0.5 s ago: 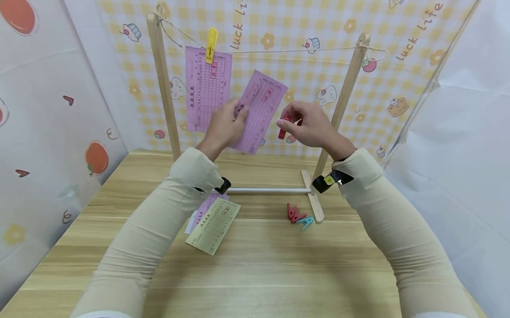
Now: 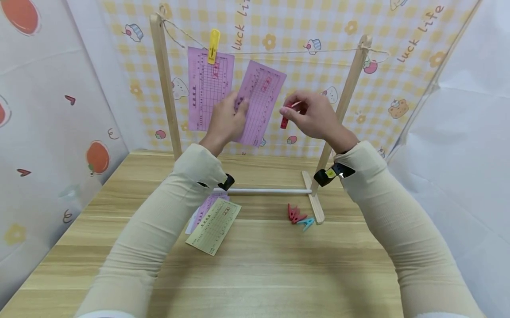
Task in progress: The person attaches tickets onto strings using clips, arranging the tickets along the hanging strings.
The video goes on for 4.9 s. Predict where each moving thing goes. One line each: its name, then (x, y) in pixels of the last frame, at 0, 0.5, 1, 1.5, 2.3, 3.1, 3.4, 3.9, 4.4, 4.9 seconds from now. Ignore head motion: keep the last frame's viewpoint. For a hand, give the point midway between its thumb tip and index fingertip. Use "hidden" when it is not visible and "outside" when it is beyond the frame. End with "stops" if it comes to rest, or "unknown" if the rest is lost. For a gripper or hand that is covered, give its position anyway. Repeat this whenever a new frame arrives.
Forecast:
purple paper ticket: (258, 103) (260, 94) (259, 89) (257, 89) (253, 91) (248, 94) stops
red clothespin: (286, 118) (283, 102) (276, 69) (275, 51) (263, 43) (253, 52) stops
left hand: (245, 100) (247, 91) (248, 85) (245, 86) (242, 88) (234, 93) stops
right hand: (281, 109) (278, 90) (274, 56) (282, 40) (272, 28) (259, 36) (257, 39) (255, 41) (250, 41) (250, 32)

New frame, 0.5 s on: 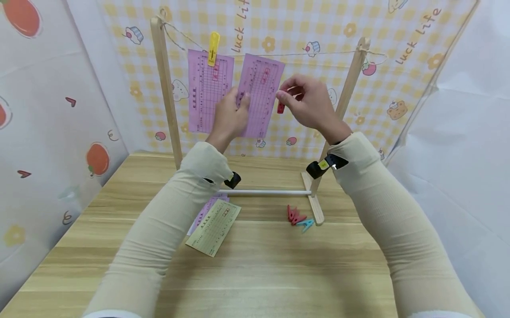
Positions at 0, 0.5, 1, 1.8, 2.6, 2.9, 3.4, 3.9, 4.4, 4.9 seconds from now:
purple paper ticket: (260, 95) (258, 91) (257, 91) (253, 93) (247, 96) stops
red clothespin: (282, 103) (275, 71) (274, 53) (262, 46) (253, 54) stops
left hand: (247, 93) (247, 87) (245, 88) (241, 90) (234, 95) (229, 97) (231, 98) (231, 97) (232, 97) (233, 101)
right hand: (277, 91) (274, 58) (281, 42) (271, 30) (258, 38) (256, 42) (255, 44) (250, 44) (249, 35) (264, 36)

